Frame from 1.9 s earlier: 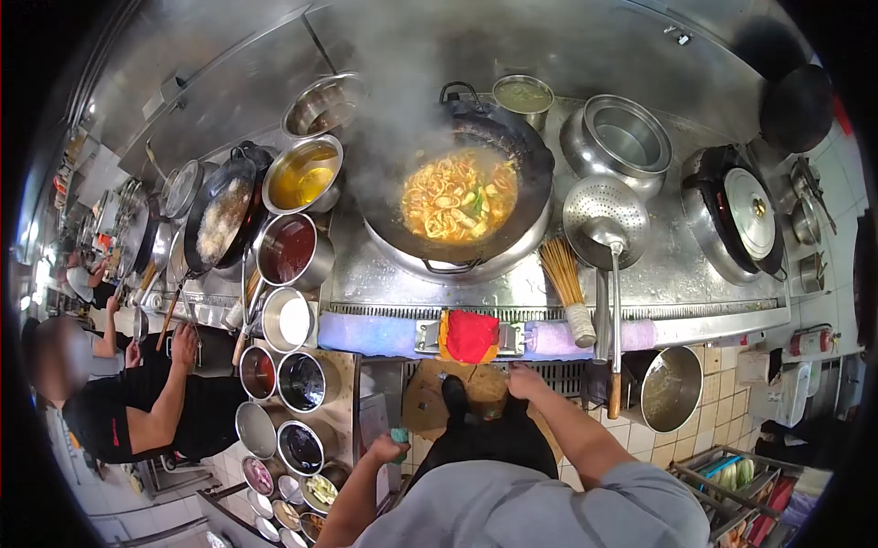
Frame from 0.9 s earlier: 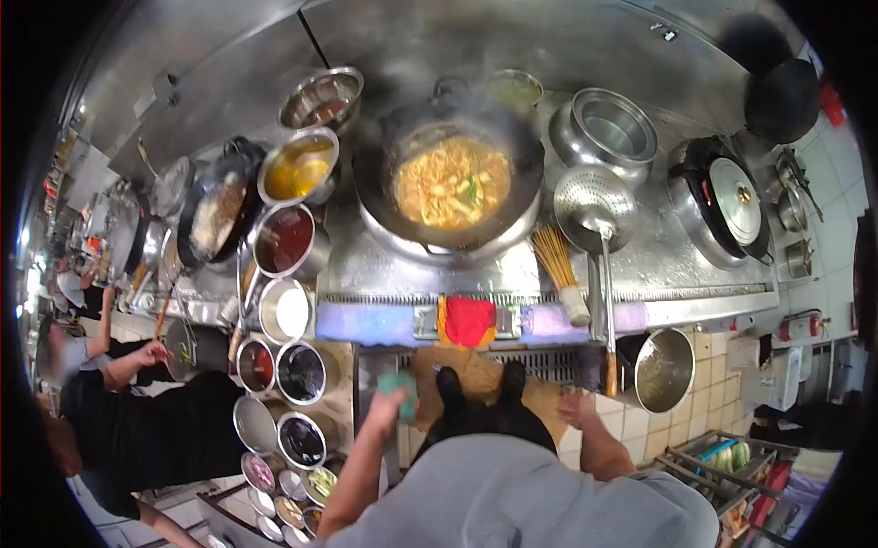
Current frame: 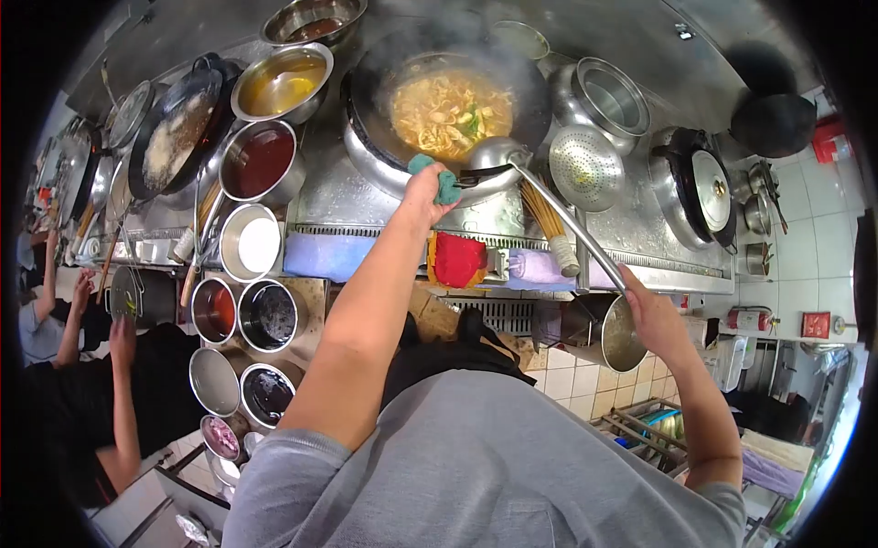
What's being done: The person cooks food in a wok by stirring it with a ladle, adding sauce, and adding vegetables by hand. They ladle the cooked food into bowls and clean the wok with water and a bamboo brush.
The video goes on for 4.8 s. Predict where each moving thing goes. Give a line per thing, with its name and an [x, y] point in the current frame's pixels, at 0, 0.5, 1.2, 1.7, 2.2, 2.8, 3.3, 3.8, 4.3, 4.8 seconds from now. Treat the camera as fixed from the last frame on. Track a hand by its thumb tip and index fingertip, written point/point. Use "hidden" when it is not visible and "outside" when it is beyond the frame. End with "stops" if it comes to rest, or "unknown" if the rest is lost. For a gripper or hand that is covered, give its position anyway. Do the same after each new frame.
long metal ladle with wooden handle: [556, 208] [496, 136] [493, 175] [471, 131] [534, 135] [529, 164] [465, 159] [493, 170] [543, 140] [538, 121]
green cloth: [438, 179] [433, 177] [417, 250] [359, 368] [371, 367] [374, 360] [372, 358] [368, 358] [374, 381] [377, 397]
left hand: [445, 167]/[446, 171] [442, 166]/[442, 170] [426, 234]/[432, 242] [369, 372]/[358, 366] [381, 371]/[367, 361] [383, 363]/[364, 355] [383, 363]/[367, 356] [379, 363]/[365, 360] [385, 381]/[375, 380] [389, 394]/[387, 392]
right hand: [629, 294]/[623, 264] [538, 206]/[540, 186] [513, 237]/[514, 223] [497, 168]/[493, 158] [588, 205]/[585, 183] [564, 217]/[562, 201] [493, 244]/[496, 220] [518, 246]/[519, 226] [572, 222]/[567, 208] [567, 173]/[563, 162]

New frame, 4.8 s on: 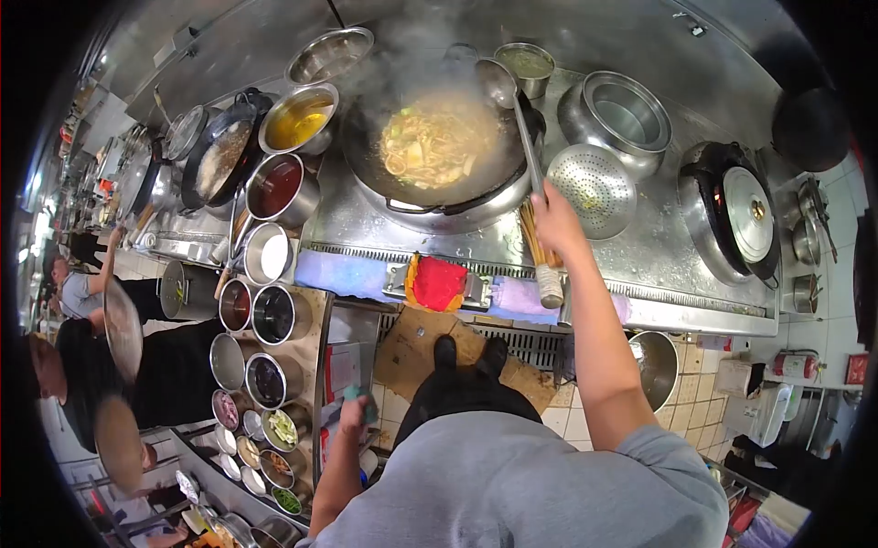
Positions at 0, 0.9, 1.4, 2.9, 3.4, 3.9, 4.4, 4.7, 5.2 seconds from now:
black wok: [442, 136] [446, 134] [435, 155] [457, 167] [622, 401] outside outside outside outside
long metal ladle with wooden handle: [527, 144] [493, 165] [473, 218] [459, 360] outside outside outside outside outside
green cloth: [358, 401] [404, 209] [420, 267] [362, 278] [491, 427] outside outside outside outside
left hand: [368, 401]/[368, 399] [409, 192]/[412, 195] [421, 253]/[425, 254] [377, 274]/[379, 279] [501, 432]/[496, 434] outside outside outside outside
right hand: [533, 195]/[534, 184] [523, 260]/[533, 234] [459, 293]/[478, 267] [445, 397]/[440, 385] outside outside outside outside outside

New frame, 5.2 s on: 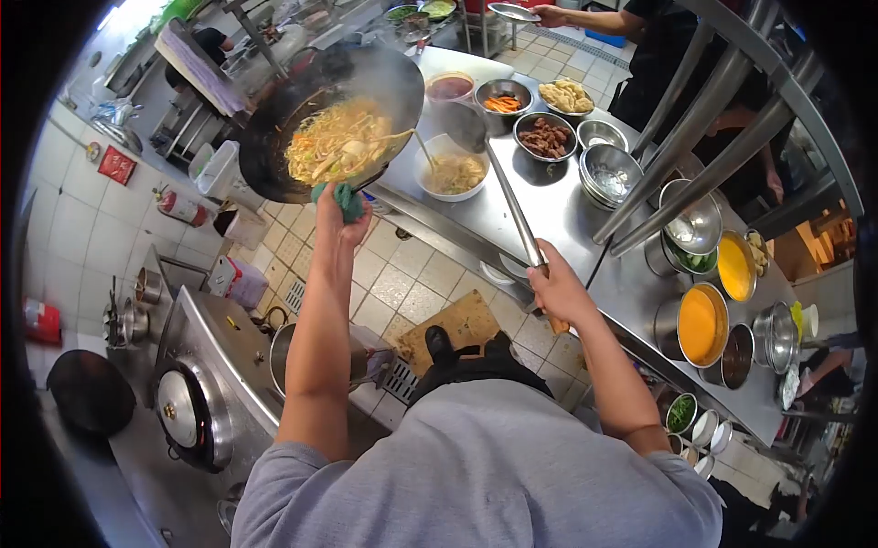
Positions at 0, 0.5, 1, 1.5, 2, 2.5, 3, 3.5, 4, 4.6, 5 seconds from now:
black wok: [332, 126] [344, 130] [337, 172] [322, 281] [328, 308] [343, 269] [324, 203] [315, 227] [328, 285] [343, 309] [326, 296]
long metal ladle with wooden handle: [509, 196] [504, 191] [440, 157] [350, 262] [395, 330] [381, 306] [506, 173] [518, 187] [400, 249] [370, 342] [370, 341]
green cloth: [340, 199] [362, 190] [364, 253] [360, 361] [372, 370] [373, 360] [358, 279] [342, 313] [363, 356] [364, 376] [364, 353]
left hand: [335, 179]/[344, 183] [353, 169]/[363, 173] [354, 235]/[363, 237] [357, 350]/[364, 349] [375, 360]/[372, 365] [375, 346]/[377, 350] [354, 265]/[358, 267] [334, 299]/[342, 300] [363, 344]/[366, 346] [364, 367]/[368, 366] [366, 345]/[363, 346]
right hand: [530, 272]/[530, 250] [537, 279]/[529, 255] [505, 246]/[504, 209] [411, 305]/[407, 278] [440, 370]/[435, 350] [454, 316]/[425, 322] [583, 213]/[558, 207] [557, 265]/[554, 234] [457, 313]/[455, 282] [428, 376]/[420, 351] [397, 372]/[397, 356]

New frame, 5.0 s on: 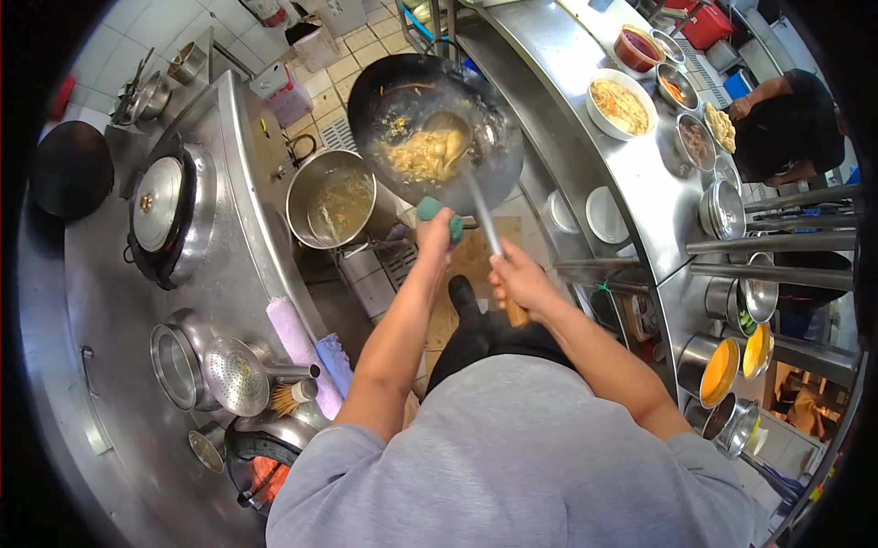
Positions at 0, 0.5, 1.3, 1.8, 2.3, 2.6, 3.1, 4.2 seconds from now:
black wok: [435, 136] [423, 144] [475, 84] [490, 64] [579, 3] outside outside [604, 1]
long metal ladle with wooden handle: [480, 208] [459, 206] [701, 168] [686, 181] [613, 57] [665, 44] [651, 37] [684, 126]
green cloth: [440, 218] [412, 224] [460, 182] [469, 161] [568, 94] [564, 74] [574, 58] [536, 40]
left hand: [448, 210]/[442, 210] [421, 211]/[418, 217] [471, 169]/[468, 175] [482, 149]/[477, 154] [578, 90]/[571, 87] [581, 73]/[572, 68] [587, 57]/[577, 52] [552, 45]/[544, 38]
right hand: [498, 257]/[496, 240] [514, 255]/[498, 249] [702, 255]/[698, 223] [671, 258]/[669, 238] [635, 151]/[641, 124] [697, 143]/[699, 118] [657, 137]/[671, 115] [717, 211]/[722, 188]

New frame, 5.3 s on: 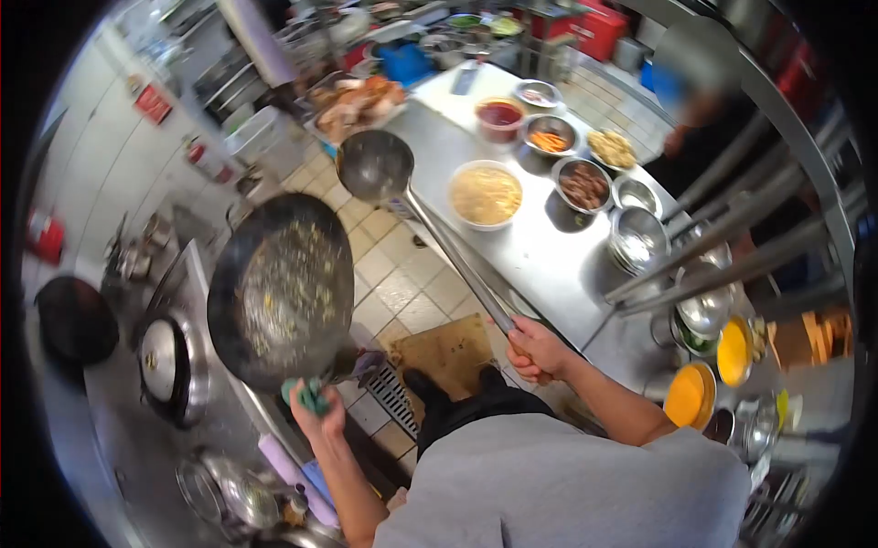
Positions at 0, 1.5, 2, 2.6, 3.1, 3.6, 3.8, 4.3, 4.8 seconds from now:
black wok: [281, 292] outside stops
long metal ladle with wooden handle: [439, 240] [229, 546] [197, 503] outside outside [193, 497] [189, 519] outside outside
green cloth: [307, 396] [492, 477] outside outside outside [355, 544] stops
left hand: [297, 380]/[302, 387] [469, 490]/[474, 490] outside outside outside outside outside outside outside
right hand: [511, 332]/[492, 321] [232, 542]/[233, 539] [190, 492]/[190, 491] outside [233, 534]/[234, 529] [185, 487]/[183, 486] [175, 505]/[174, 504] [207, 538]/outside outside

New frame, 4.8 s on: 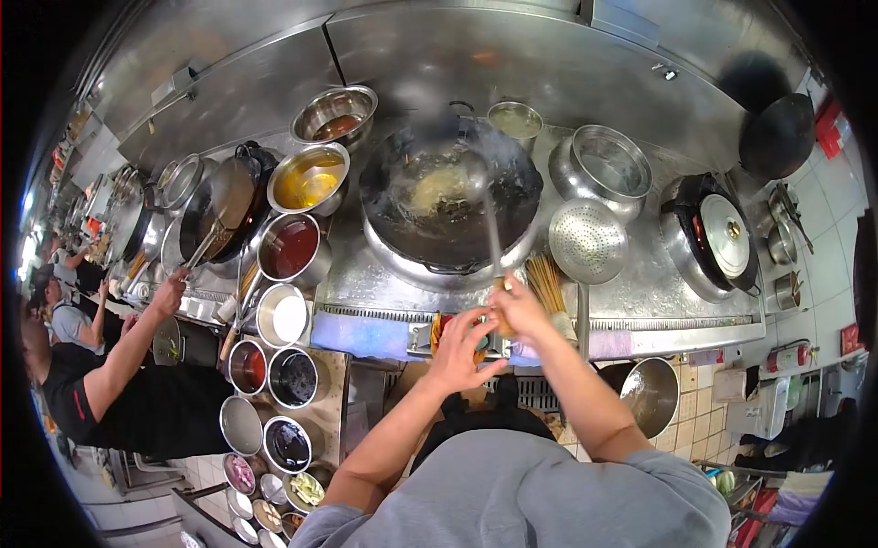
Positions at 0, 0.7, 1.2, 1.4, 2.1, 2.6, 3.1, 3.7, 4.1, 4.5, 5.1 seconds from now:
long metal ladle with wooden handle: [491, 230] [482, 233] [501, 190] [439, 159] [411, 191] [429, 220] [424, 225] [506, 218] [580, 260] [601, 321] [568, 288]
bamboo wok brush: [549, 292] [549, 292] [553, 292] [563, 289] [457, 186] [500, 143] [647, 89] [643, 204] [670, 238] [578, 219] [420, 225]
left hand: [498, 354]/[497, 323] [468, 323]/[479, 298] [538, 172]/[539, 156] [435, 86]/[428, 93] [378, 152]/[378, 174] [356, 259]/[390, 271] [380, 292]/[365, 291] [445, 299]/[431, 305] [522, 352]/[521, 322] [608, 386]/[612, 377] [440, 274]/[441, 271]
right hand: [493, 289]/[495, 273] [487, 286]/[472, 290] [556, 334]/[560, 316] [574, 334]/[578, 309] [498, 194]/[493, 187] [536, 166]/[529, 152] [676, 151]/[694, 108] [674, 269]/[676, 228] [679, 286]/[688, 260] [624, 274]/[628, 238] [444, 245]/[445, 228]

